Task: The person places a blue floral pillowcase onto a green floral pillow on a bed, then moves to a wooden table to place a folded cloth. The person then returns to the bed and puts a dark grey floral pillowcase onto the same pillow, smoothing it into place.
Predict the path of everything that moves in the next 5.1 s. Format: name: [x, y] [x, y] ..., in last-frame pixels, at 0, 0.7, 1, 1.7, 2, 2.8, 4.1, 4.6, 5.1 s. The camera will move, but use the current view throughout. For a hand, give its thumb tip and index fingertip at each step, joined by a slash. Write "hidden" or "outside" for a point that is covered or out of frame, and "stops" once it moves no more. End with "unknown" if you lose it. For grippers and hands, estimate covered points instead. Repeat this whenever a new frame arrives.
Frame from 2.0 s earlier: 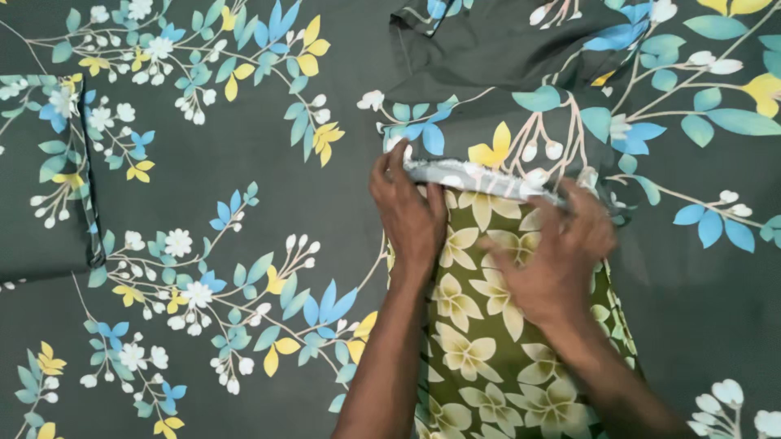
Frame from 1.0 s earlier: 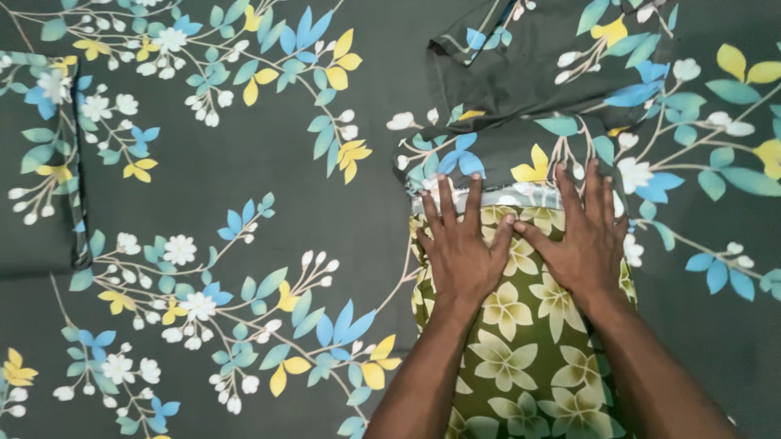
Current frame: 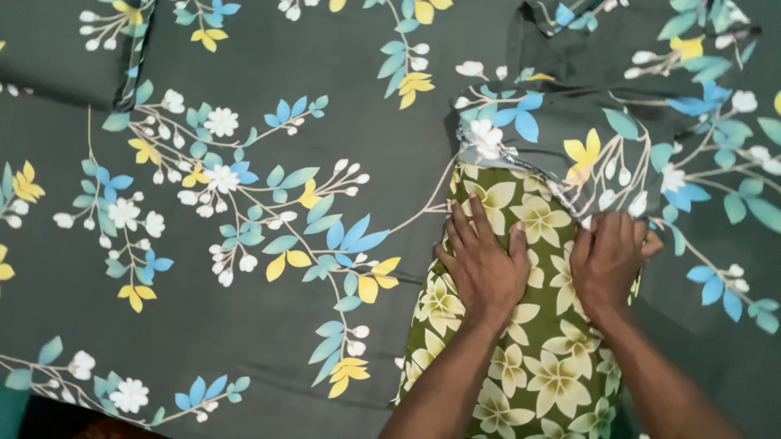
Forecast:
green floral pillow: [535, 274] [545, 297] [535, 299] [522, 286] [531, 302] [544, 294] [531, 288] [520, 296] [510, 311]
dark grey floral pillowcase: [586, 110] [627, 123] [615, 114] [593, 106] [579, 105] [595, 96] [594, 104] [590, 109] [568, 116]
left hand: [520, 225]/[469, 194] [521, 226]/[477, 211] [531, 230]/[471, 202] [531, 225]/[512, 193] [514, 214]/[491, 195] [547, 244]/[524, 203] [528, 230]/[498, 200] [528, 234]/[496, 206] [525, 233]/[503, 202]
right hand: [583, 228]/[592, 225] [489, 174]/[492, 167] [482, 160]/[487, 156] [481, 175]/[480, 176] [460, 226]/[461, 211] [540, 208]/[529, 191] [603, 257]/[624, 227] [546, 244]/[568, 228] [540, 237]/[611, 231]

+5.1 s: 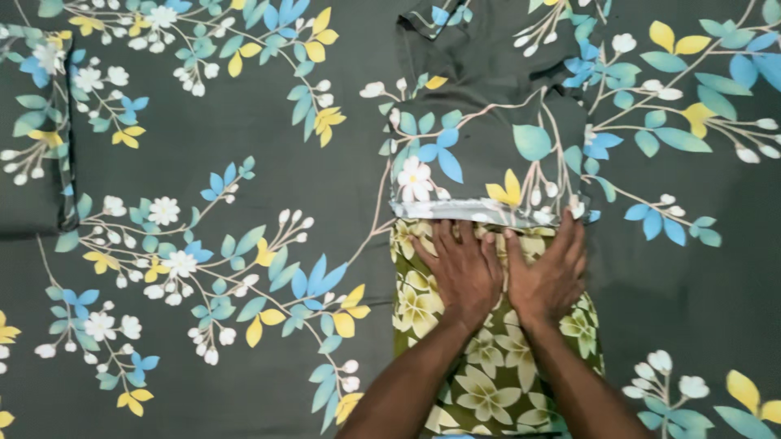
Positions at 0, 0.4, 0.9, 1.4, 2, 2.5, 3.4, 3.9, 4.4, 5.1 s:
green floral pillow: [498, 311] [473, 299] [472, 299] [475, 298] [484, 307] [482, 314] [472, 282] [465, 275] [424, 190] [485, 231]
dark grey floral pillowcase: [494, 116] [478, 116] [470, 115] [475, 109] [478, 104] [455, 100] [464, 101] [457, 100] outside [452, 76]
left hand: [489, 234]/[462, 210] [430, 209]/[431, 184] [411, 226]/[405, 204] [393, 245]/[396, 227] [508, 239]/[491, 230] [576, 186]/[575, 185] [420, 244]/[377, 217] [417, 247]/[409, 216] [459, 218]/[382, 87] [416, 205]/[397, 185]
right hand: [505, 233]/[569, 209] [496, 241]/[556, 217] [501, 239]/[554, 211] [505, 231]/[564, 203] [507, 228]/[577, 200] [521, 226]/[567, 216] [505, 227]/[558, 197] [515, 213]/[554, 194] [421, 170]/[398, 173] [535, 232]/[559, 213]

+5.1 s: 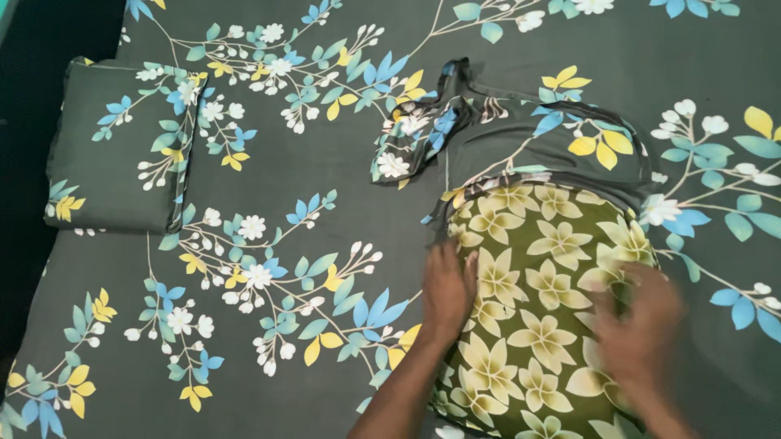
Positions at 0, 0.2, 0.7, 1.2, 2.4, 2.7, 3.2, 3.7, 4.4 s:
green floral pillow: [543, 287] [550, 282] [529, 279] [533, 286] [572, 303] [571, 303] [550, 308] [556, 293] [550, 298]
dark grey floral pillowcase: [519, 140] [520, 138] [501, 133] [486, 130] [539, 141] [544, 132] [541, 131] [543, 120] [530, 134]
left hand: [475, 254]/[457, 233] [466, 251]/[457, 240] [447, 210]/[446, 211] [468, 206]/[464, 186] [510, 274]/[491, 242] [532, 264]/[495, 231] [539, 226]/[490, 212] [526, 225]/[483, 215] [530, 224]/[486, 214]
right hand: [596, 292]/[621, 276] [465, 275]/[467, 228] [454, 275]/[471, 219] [456, 273]/[464, 225] [516, 248]/[502, 236] [542, 240]/[539, 220] [563, 206]/[547, 178] [574, 219]/[578, 183] [643, 260]/[655, 205]

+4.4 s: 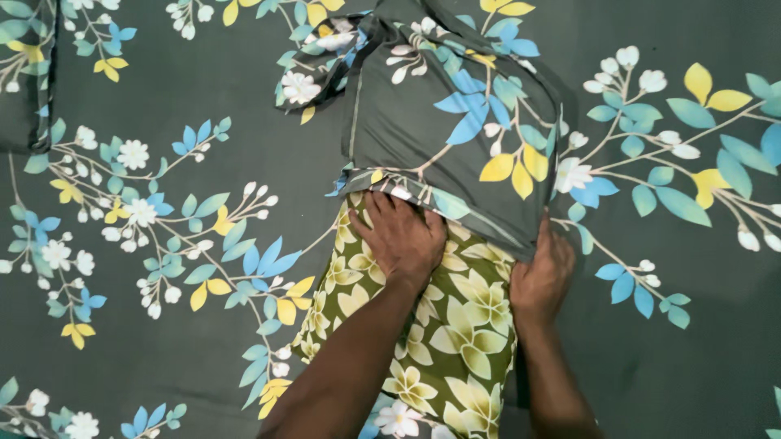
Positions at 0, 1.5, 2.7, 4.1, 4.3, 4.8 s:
green floral pillow: [433, 287] [416, 281] [417, 286] [428, 291] [432, 294] [427, 309]
dark grey floral pillowcase: [445, 116] [434, 132] [424, 130] [433, 126] [426, 128] [428, 140]
left hand: [428, 212]/[391, 194] [373, 195]/[370, 172] [345, 199]/[346, 218] [408, 245]/[406, 226] [439, 228]/[442, 186] [442, 291]/[444, 252]
right hand: [526, 261]/[546, 212] [463, 238]/[515, 216] [469, 236]/[510, 209] [476, 248]/[518, 215] stops

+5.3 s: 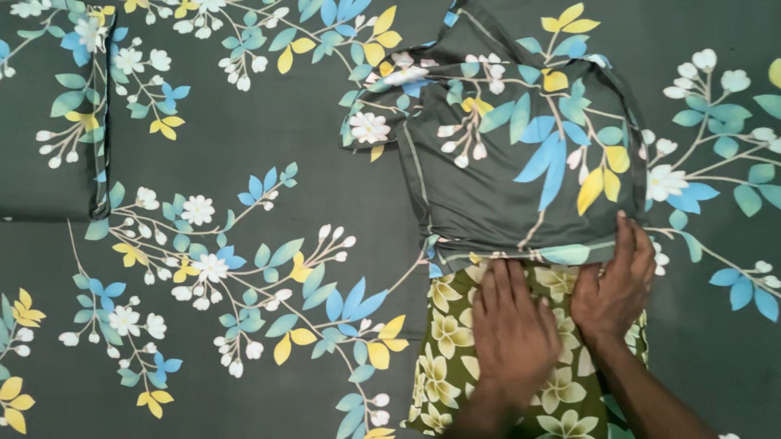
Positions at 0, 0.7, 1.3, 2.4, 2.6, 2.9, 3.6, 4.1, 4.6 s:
green floral pillow: [543, 323] [538, 313] [523, 314] [528, 313] [529, 308] [539, 307] [509, 313] stops
dark grey floral pillowcase: [519, 146] [513, 138] [517, 137] [519, 138] [525, 138] [524, 134] [514, 140] [521, 147] [548, 124]
left hand: [545, 300]/[508, 259] [555, 279]/[493, 252] [552, 282]/[495, 250] [552, 272]/[494, 245] [551, 266]/[495, 240] [554, 263]/[497, 238] [550, 268]/[495, 242] [550, 278]/[498, 251] [542, 268]/[487, 244]
right hand: [592, 256]/[623, 214] [593, 246]/[621, 209] [624, 241]/[615, 217] [657, 234]/[652, 230] [655, 183]/[659, 184] [633, 95]/[650, 89] [544, 46]/[563, 29] outside [682, 65]/[692, 64]

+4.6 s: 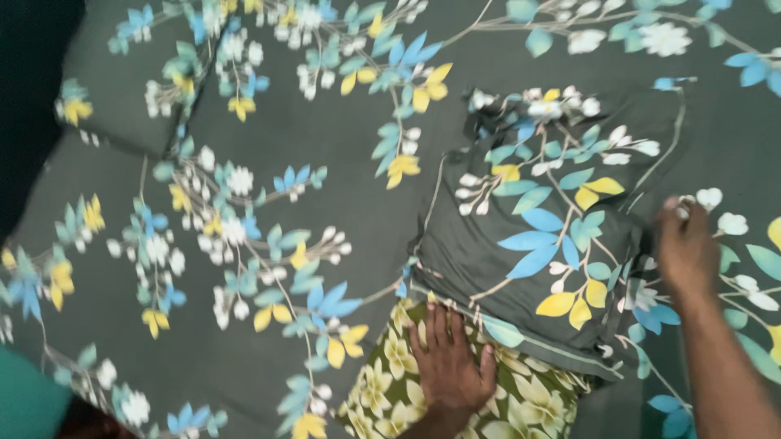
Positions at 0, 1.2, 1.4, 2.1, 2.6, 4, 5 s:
green floral pillow: [476, 372] [476, 372] [476, 372] [476, 372] [458, 391] [465, 395] [458, 385]
dark grey floral pillowcase: [543, 219] [512, 245] [513, 236] [515, 226] [514, 220] [500, 222] [505, 223]
left hand: [488, 350]/[448, 312] [420, 181]/[415, 196] [452, 95]/[449, 98] [391, 245]/[392, 246] [393, 266]/[392, 272] [399, 286]/[404, 275] [438, 310]/[450, 290]
right hand: [670, 205]/[688, 205] [481, 326]/[520, 313] [471, 317]/[510, 302] [477, 315]/[517, 300] [488, 296]/[521, 285] [490, 294]/[522, 284] [482, 292]/[519, 275]

